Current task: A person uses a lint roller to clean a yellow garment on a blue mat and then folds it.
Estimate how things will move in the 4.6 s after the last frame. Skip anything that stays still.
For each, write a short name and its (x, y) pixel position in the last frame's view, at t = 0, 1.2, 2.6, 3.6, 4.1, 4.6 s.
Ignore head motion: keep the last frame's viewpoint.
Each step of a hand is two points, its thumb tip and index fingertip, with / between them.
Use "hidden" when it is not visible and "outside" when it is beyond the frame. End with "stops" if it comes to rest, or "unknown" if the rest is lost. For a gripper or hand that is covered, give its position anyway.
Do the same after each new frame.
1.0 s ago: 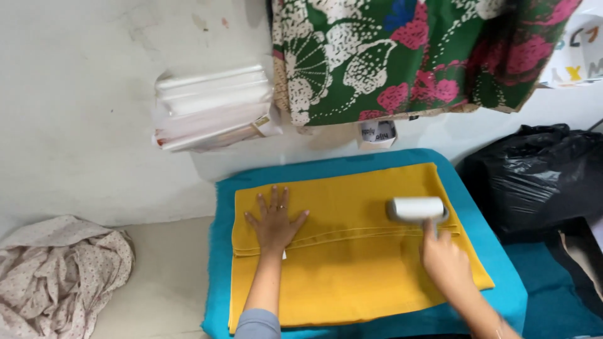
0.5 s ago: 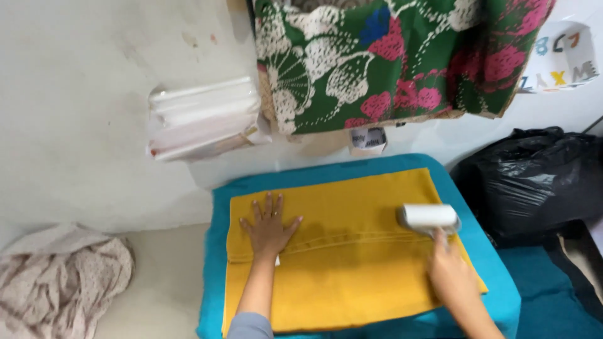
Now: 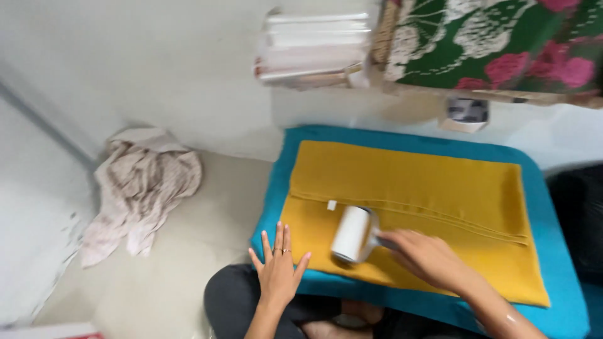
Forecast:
white lint roller with grey handle: (354, 234) (348, 256) (481, 222) (507, 160) (517, 236) (396, 261)
left hand: (310, 256)/(286, 227) (341, 227)/(345, 212) (409, 251)/(397, 213) (421, 247)/(405, 210) (415, 243)/(401, 207) (358, 243)/(344, 214)
right hand: (398, 256)/(385, 236) (397, 274)/(377, 259) (528, 255)/(516, 235) (510, 185)/(516, 175) (538, 283)/(538, 252) (442, 286)/(429, 266)

